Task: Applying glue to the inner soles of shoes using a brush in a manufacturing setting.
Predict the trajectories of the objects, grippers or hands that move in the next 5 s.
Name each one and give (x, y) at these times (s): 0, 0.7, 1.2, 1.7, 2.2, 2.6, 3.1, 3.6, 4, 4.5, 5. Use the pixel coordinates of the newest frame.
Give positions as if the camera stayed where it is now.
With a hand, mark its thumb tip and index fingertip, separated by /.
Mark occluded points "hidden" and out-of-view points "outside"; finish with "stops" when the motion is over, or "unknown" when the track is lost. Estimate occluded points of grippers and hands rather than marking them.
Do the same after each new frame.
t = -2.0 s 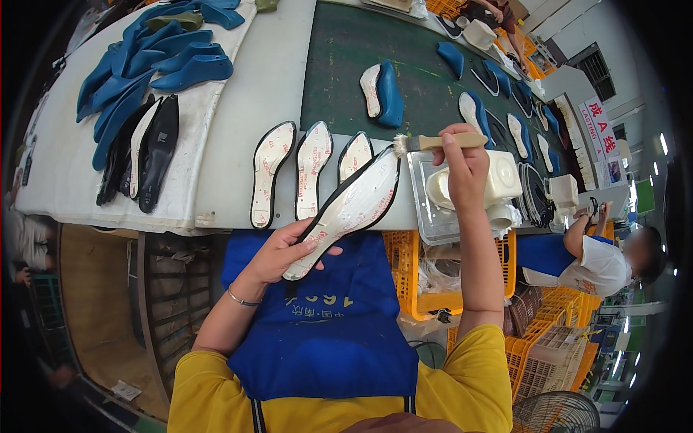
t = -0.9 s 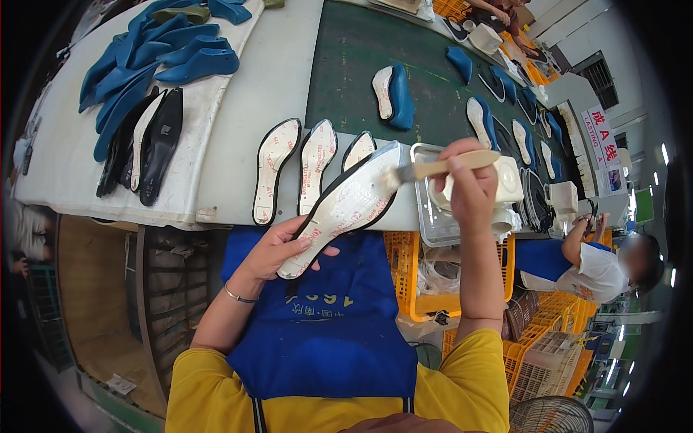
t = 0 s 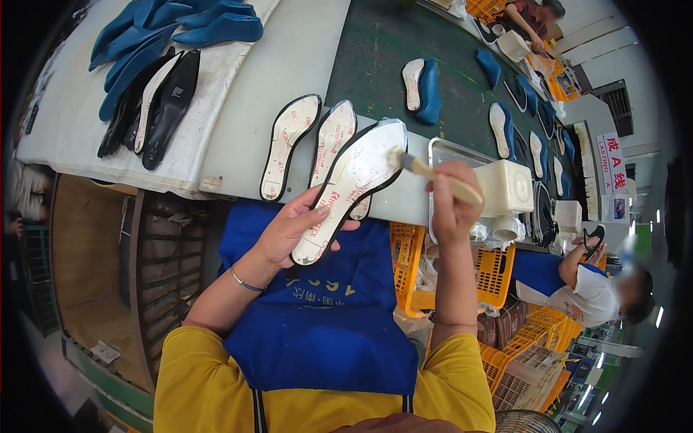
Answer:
wooden-handled glue brush: (435, 178) (388, 207) (387, 192) (393, 171) (447, 112) (443, 110) (384, 179) (379, 204) (414, 216) (416, 211) (431, 226)
black-edged white insole: (353, 186) (344, 185) (345, 181) (346, 180) (350, 184) (350, 185) (315, 128) (362, 120) (414, 138) (421, 144) (444, 159)
blue shoe last: (221, 30) (221, 30) (221, 30) (221, 30) (221, 30) (221, 30) (221, 30) (221, 30) (221, 31) (240, 45) (327, 46)
left hand: (328, 206)/(344, 186) (327, 200)/(341, 179) (334, 205)/(339, 177) (334, 208)/(339, 178) (326, 213)/(339, 184) (315, 220)/(331, 194) (288, 156)/(308, 136) (248, 116)/(251, 113) (236, 23)/(245, 32) (265, 36)/(261, 37) (332, 51)/(336, 25)
right hand: (434, 178)/(436, 172) (389, 209)/(391, 203) (383, 192)/(384, 186) (392, 169)/(391, 168) (457, 105)/(450, 107) (454, 102)/(449, 102) (375, 157)/(362, 156) (363, 188)/(355, 182) (403, 202)/(399, 197) (408, 196)/(404, 190) (423, 212)/(420, 206)

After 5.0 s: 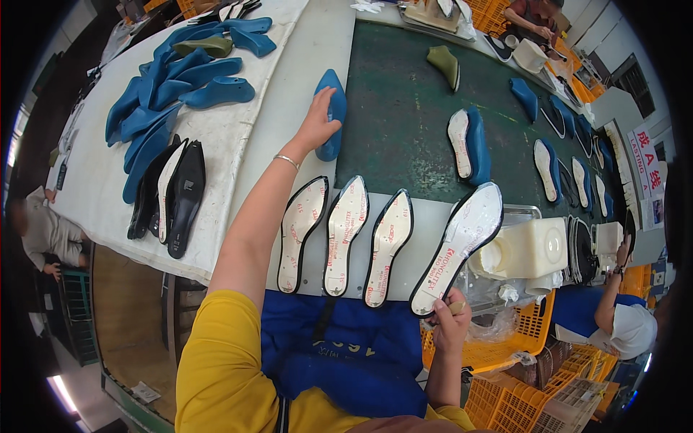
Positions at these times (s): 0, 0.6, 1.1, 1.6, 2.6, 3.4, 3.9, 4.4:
wooden-handled glue brush: (446, 313) (452, 325) (384, 318) (273, 268) (512, 285) (512, 281) (407, 302) (461, 246)
black-edged white insole: (459, 245) (463, 264) (369, 249) (257, 219) (258, 235) stops
black-edged white insole: (187, 197) (187, 197) (187, 197) (187, 188) (215, 214) (340, 248) (361, 268) (373, 285)
left hand: (335, 121)/(334, 89) (337, 115)/(315, 102) (215, 212)/(213, 197) (180, 217)/(168, 207) (193, 225)/(221, 207) (321, 247)/(350, 236) (335, 273)/(365, 261) (343, 297)/(371, 284)
right hand: (438, 300)/(436, 291) (446, 311)/(445, 302) (363, 311)/(361, 305) (258, 261)/(263, 254) (515, 285)/(515, 280) (523, 276)/(513, 276) (402, 302)/(401, 294) (469, 237)/(460, 239)

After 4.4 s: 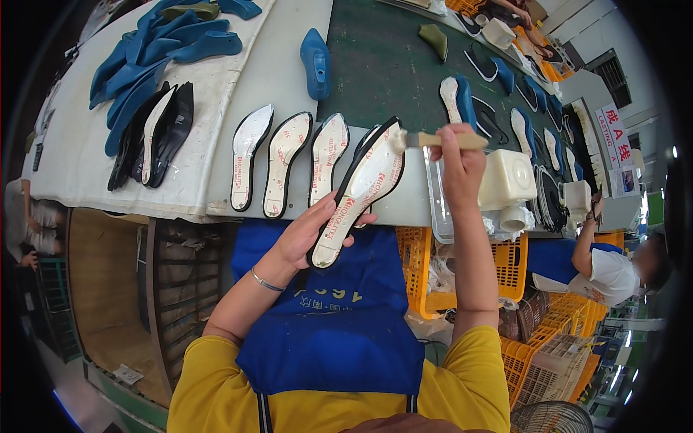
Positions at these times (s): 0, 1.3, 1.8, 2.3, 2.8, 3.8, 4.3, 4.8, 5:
wooden-handled glue brush: (439, 140) (445, 155) (452, 171) (449, 174) (431, 194) (395, 210) (395, 215) (360, 226) (375, 211)
black-edged white insole: (361, 191) (366, 204) (364, 203) (363, 202) (356, 201) (346, 199) stops
left hand: (334, 197)/(359, 189) (328, 215)/(356, 206) (321, 214)/(351, 209) (316, 215)/(350, 205) (320, 206)/(349, 191) (318, 200)/(346, 189) (317, 203)/(342, 191) (322, 205)/(339, 187) (325, 209)/(340, 193)
right hand: (444, 130)/(436, 136) (455, 137)/(447, 144) (455, 161)/(449, 166) (450, 163)/(445, 168) (430, 187)/(428, 189) (399, 202)/(398, 204) (396, 207)/(396, 207) (345, 228)/(358, 219) (360, 211)/(373, 204)

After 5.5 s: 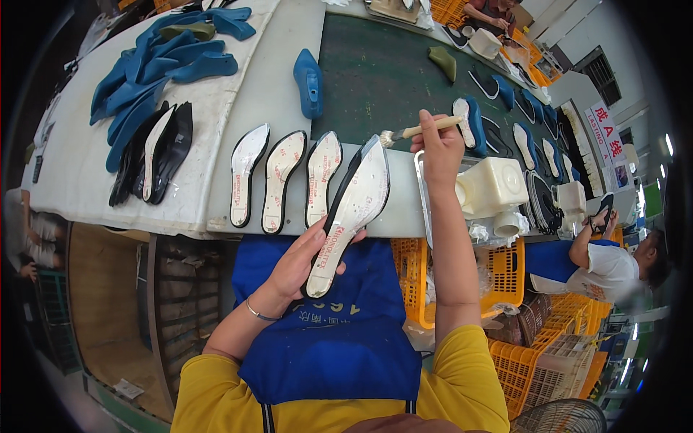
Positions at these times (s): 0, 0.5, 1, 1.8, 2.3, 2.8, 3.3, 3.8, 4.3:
wooden-handled glue brush: (420, 129) (418, 191) (398, 218) (429, 233) (423, 146) (396, 112) (403, 120) (415, 181) (401, 202)
black-edged white insole: (351, 211) (338, 181) (388, 158) (433, 180) (417, 108) (386, 99) (397, 104) stops
blue shoe last: (309, 83) (309, 83) (309, 83) (388, 93) (408, 101) stops
left hand: (325, 229)/(345, 211) (307, 192)/(332, 177) (331, 128)/(326, 118) (382, 133)/(391, 112) (361, 107)/(362, 95) (270, 162)/(274, 149) (204, 178)/(208, 167) (196, 196)/(204, 196) (214, 205)/(214, 200)
right hand: (422, 112)/(421, 122) (418, 169)/(409, 180) (380, 208)/(375, 200) (415, 221)/(414, 216) (411, 144)/(414, 142) (394, 117)/(401, 113) (396, 125)/(401, 126) (435, 164)/(414, 169) (412, 179)/(404, 192)

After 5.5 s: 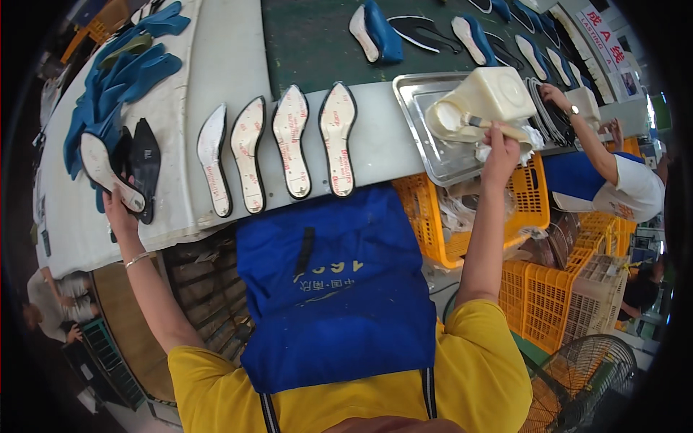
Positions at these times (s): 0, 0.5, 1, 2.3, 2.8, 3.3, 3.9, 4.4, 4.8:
wooden-handled glue brush: (496, 128) (479, 120) (478, 138) (366, 82) (350, 97) (354, 57) (348, 141) (332, 165) (333, 129)
black-edged white insole: (109, 173) (238, 139) (326, 155) (313, 170) (293, 174) (298, 182) (299, 170) (295, 171) (292, 176)
left hand: (114, 184)/(113, 175) (221, 160)/(248, 143) (301, 174)/(321, 160) (283, 213)/(301, 189) (266, 220)/(281, 193) (266, 229)/(285, 202) (267, 213)/(287, 188) (267, 199)/(287, 177) (264, 200)/(284, 176)
right hand: (496, 124)/(491, 123) (477, 115)/(473, 116) (482, 134)/(475, 129) (356, 82)/(355, 82) (341, 96)/(339, 99) (345, 55)/(344, 58) (335, 143)/(335, 142) (321, 167)/(321, 159) (324, 129)/(325, 125)

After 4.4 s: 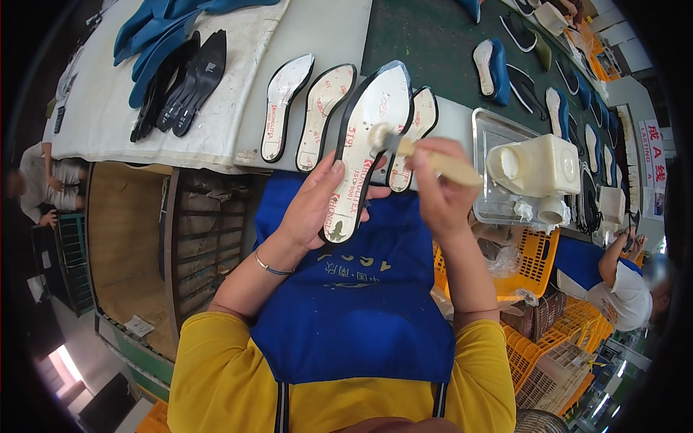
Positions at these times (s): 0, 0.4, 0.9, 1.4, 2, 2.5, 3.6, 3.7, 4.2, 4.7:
wooden-handled glue brush: (427, 157) (439, 126) (415, 146) (429, 103) (431, 144) (474, 105) (407, 174) (417, 168) (459, 178) (457, 178)
black-edged white insole: (368, 146) (363, 150) (366, 149) (370, 147) (377, 145) (384, 153) (374, 85) (383, 86) (443, 105) (433, 113)
left hand: (341, 159)/(364, 148) (338, 160)/(363, 146) (340, 161)/(360, 145) (342, 163)/(363, 148) (344, 161)/(367, 148) (342, 171)/(366, 160) (340, 98)/(380, 88) (333, 82)/(371, 71) outside outside
right hand: (416, 154)/(417, 146) (432, 122)/(432, 118) (402, 146)/(407, 138) (405, 107)/(413, 104) (408, 146)/(419, 138) (468, 99)/(463, 95) (381, 164)/(381, 156) (392, 156)/(391, 152) (443, 166)/(448, 162) (440, 171)/(441, 170)

